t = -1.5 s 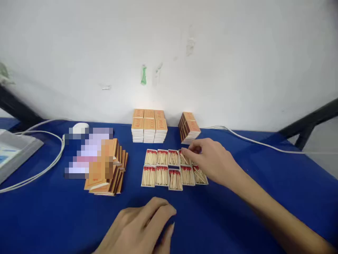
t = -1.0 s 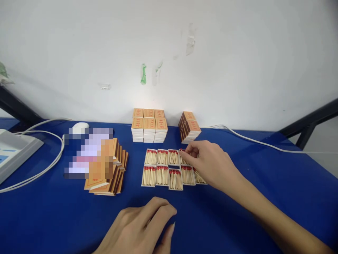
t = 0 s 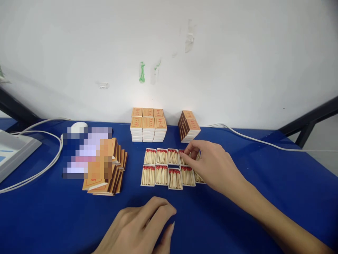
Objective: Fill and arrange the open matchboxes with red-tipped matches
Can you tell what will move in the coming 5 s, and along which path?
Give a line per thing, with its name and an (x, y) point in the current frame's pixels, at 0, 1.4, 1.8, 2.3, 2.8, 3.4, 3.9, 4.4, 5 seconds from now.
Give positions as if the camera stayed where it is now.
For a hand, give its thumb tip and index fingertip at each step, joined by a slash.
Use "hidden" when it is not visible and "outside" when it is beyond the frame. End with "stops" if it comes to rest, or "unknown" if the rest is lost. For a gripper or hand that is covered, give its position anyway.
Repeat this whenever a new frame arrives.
right hand: (185, 154)/(187, 159) (192, 151)/(186, 152) (190, 154)/(186, 156) (191, 155)/(191, 158) (187, 155)/(188, 160) (185, 157)/(189, 159) stops

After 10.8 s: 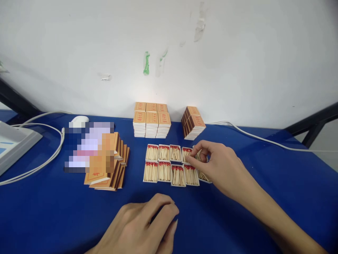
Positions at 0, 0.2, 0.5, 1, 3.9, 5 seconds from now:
red-tipped match: hidden hidden hidden hidden (196, 166) (194, 177)
right hand: (189, 156)/(194, 160) (187, 155)/(193, 159) (187, 154)/(193, 158) (192, 153)/(195, 156) (192, 162)/(198, 175) (188, 167)/(190, 177)

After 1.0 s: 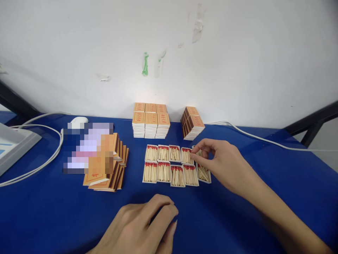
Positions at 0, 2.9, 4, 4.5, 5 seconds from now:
red-tipped match: hidden (195, 166) (193, 178) (152, 177) (149, 169)
right hand: (191, 153)/(194, 156) (192, 163)/(197, 175) (187, 167)/(190, 177) (156, 171)/(153, 175) (151, 161)/(152, 166)

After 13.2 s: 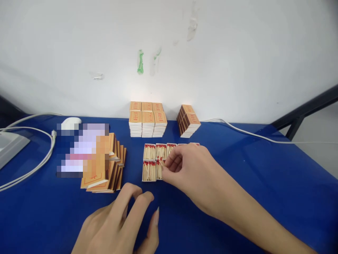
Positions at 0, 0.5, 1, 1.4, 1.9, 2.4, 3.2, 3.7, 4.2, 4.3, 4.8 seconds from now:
red-tipped match: (163, 164) (165, 170) (155, 164) (160, 163) hidden hidden hidden hidden hidden hidden hidden
red-tipped match: hidden hidden hidden hidden (220, 177) hidden hidden hidden (217, 176) (221, 184) (170, 170)
left hand: (145, 210)/(152, 199) (146, 211)/(153, 202) (147, 212)/(155, 202) (147, 212)/(153, 204) (147, 205)/(152, 194) (147, 206)/(152, 195) (145, 201)/(148, 179) unknown
right hand: (168, 170)/(169, 176) (170, 171)/(169, 178) (163, 170)/(165, 180) (162, 160)/(172, 175) (162, 163)/(151, 165) (173, 169)/(168, 173) (195, 164)/(193, 167) (189, 161)/(195, 171) (214, 170)/(220, 177) (216, 173)/(219, 182) (179, 161)/(180, 170)

